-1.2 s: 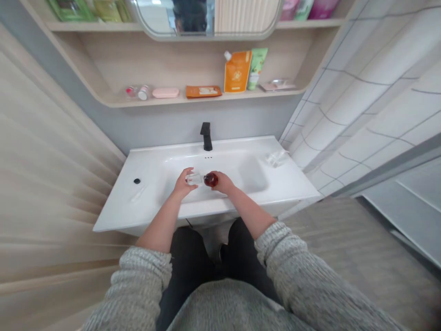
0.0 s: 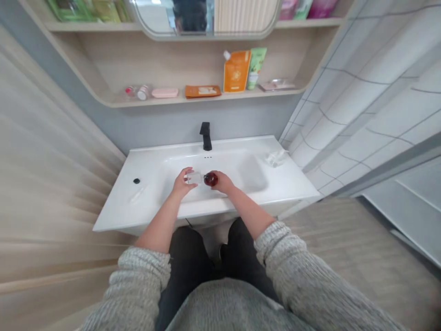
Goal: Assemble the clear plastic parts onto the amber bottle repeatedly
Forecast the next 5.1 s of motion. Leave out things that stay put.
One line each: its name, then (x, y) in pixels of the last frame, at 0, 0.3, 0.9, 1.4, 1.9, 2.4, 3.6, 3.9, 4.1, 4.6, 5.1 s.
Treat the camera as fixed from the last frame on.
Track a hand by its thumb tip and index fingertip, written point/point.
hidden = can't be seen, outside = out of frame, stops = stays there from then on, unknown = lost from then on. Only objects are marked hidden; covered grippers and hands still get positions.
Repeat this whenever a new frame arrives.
clear square plastic bottle: (194, 178) (194, 178) (194, 177) (194, 176) (194, 173) (195, 171) (198, 163) (199, 163) (199, 163) (200, 161) (203, 161)
left hand: (199, 184)/(193, 169) (199, 184)/(193, 169) (199, 183)/(193, 167) (198, 182)/(193, 165) (199, 180)/(194, 162) (200, 178)/(195, 159) (201, 171)/(201, 153) (201, 171)/(201, 152) (201, 171)/(202, 152) (202, 170)/(203, 151) (203, 169)/(206, 149)
right hand: (213, 188)/(209, 175) (213, 188)/(209, 175) (213, 187)/(209, 174) (212, 187)/(208, 172) (211, 185)/(209, 169) (211, 184)/(210, 167) stops

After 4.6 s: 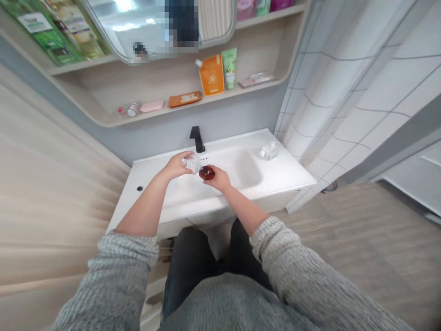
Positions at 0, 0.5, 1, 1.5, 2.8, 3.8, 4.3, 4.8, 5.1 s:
amber bottle: (207, 173) (207, 173) (207, 173) (207, 173) (208, 173) (207, 174) (209, 175) (242, 166) (280, 169)
clear square plastic bottle: (192, 165) (194, 164) (195, 162) (197, 161) (200, 160) (190, 167) (176, 188) (176, 189) (179, 190)
left hand: (193, 173)/(194, 154) (194, 172)/(196, 152) (195, 171)/(199, 152) (195, 169)/(201, 151) (197, 169)/(204, 150) (194, 175)/(192, 158) (183, 191)/(173, 186) (182, 194)/(173, 186) (185, 195)/(175, 185)
right hand: (204, 183)/(206, 167) (204, 183)/(206, 166) (203, 183)/(206, 166) (203, 182)/(207, 166) (203, 183)/(207, 166) (203, 184)/(206, 167) (203, 182)/(209, 167) (235, 171)/(245, 156) (270, 171)/(284, 161)

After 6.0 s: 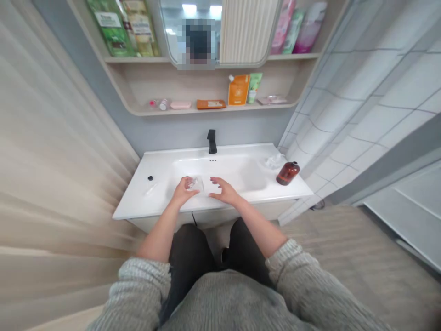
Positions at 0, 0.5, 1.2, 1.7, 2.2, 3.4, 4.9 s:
clear square plastic bottle: (196, 185) (205, 185) (214, 183) (212, 184) (214, 185) stops
white pump head with tube: (149, 191) (149, 191) (148, 192) (159, 185) (197, 177) (209, 183) (212, 181)
left hand: (199, 191)/(191, 180) (198, 192)/(197, 179) (149, 195)/(143, 189) (161, 188)/(158, 187) (196, 178)/(198, 176) (210, 187)/(215, 181) (213, 182)/(212, 181)

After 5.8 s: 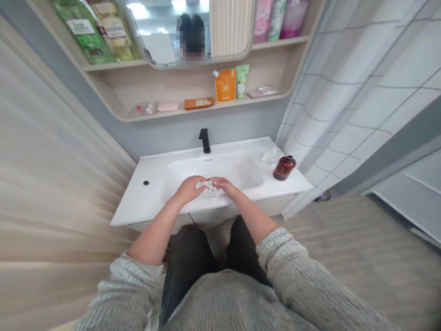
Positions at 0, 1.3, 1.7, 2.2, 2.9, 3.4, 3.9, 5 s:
clear square plastic bottle: (214, 189) (142, 197) (136, 196) stops
white pump head with tube: (201, 185) (128, 191) stops
clear square plastic bottle: (269, 157) (269, 157) (269, 157) (251, 161) (221, 167) (203, 188) (206, 191) (205, 191)
white pump head with tube: (276, 152) (276, 152) (276, 152) hidden hidden (205, 181) (207, 187) (203, 187)
left hand: (206, 186)/(207, 180) (165, 194)/(158, 184) (186, 194)/(184, 187) (184, 195)/(185, 189) (189, 195)/(187, 187) (207, 194)/(202, 183) (206, 199)/(203, 188) (206, 189)/(206, 184)
right hand: (212, 183)/(207, 181) (210, 183)/(209, 183) (226, 168)/(224, 166) unknown

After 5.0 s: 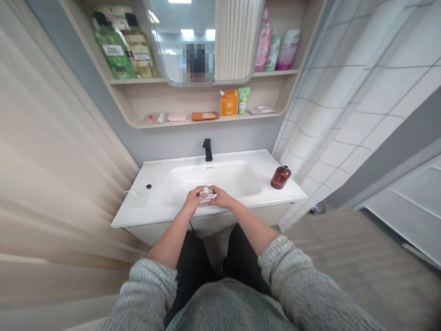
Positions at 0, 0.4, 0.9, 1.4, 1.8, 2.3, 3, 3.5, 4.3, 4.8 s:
white pump head with tube: (206, 191) (206, 192) (206, 192) (206, 191) (206, 191) (206, 191) (205, 190) (204, 189) (203, 183) (198, 186)
left hand: (209, 194)/(208, 190) (210, 196)/(207, 189) (210, 197)/(205, 189) (210, 197)/(205, 190) (210, 197)/(205, 191) (210, 198)/(206, 189) (209, 196)/(207, 188) (208, 191)/(204, 188) (204, 187)/(207, 181) (202, 188)/(199, 185)

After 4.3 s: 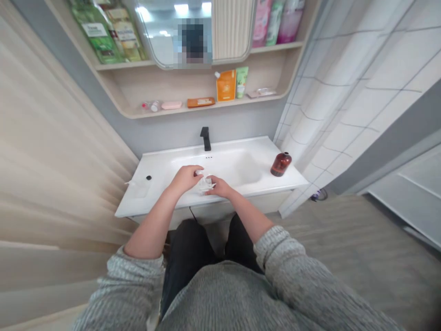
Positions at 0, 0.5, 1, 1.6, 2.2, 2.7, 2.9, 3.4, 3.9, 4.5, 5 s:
amber bottle: (280, 165) (280, 165) (280, 165) (280, 165) (280, 165) (280, 165) (280, 165) (280, 165) (280, 163) (226, 173) (216, 177)
clear square plastic bottle: (206, 185) (206, 185) (206, 185) (205, 185) (203, 185) (204, 182) (203, 181) (203, 182) (202, 180) stops
white pump head with tube: (200, 173) (195, 175) (136, 203) (139, 203) (143, 200) stops
left hand: (202, 176)/(205, 171) (200, 177)/(197, 175) (142, 199)/(137, 202) (148, 200)/(140, 201) (196, 196)/(196, 178) (210, 190)/(204, 180) (208, 189)/(201, 179) (208, 189)/(201, 178) (207, 188)/(200, 178) (205, 186)/(197, 176) (204, 186)/(196, 175)
right hand: (204, 195)/(205, 181) (205, 195)/(205, 181) (205, 195)/(205, 181) (205, 195)/(205, 182) (205, 194)/(206, 180) (204, 189)/(205, 174) (207, 180)/(210, 171) (269, 170)/(296, 161) (270, 166)/(285, 157) (221, 177)/(227, 164) (213, 185)/(215, 170)

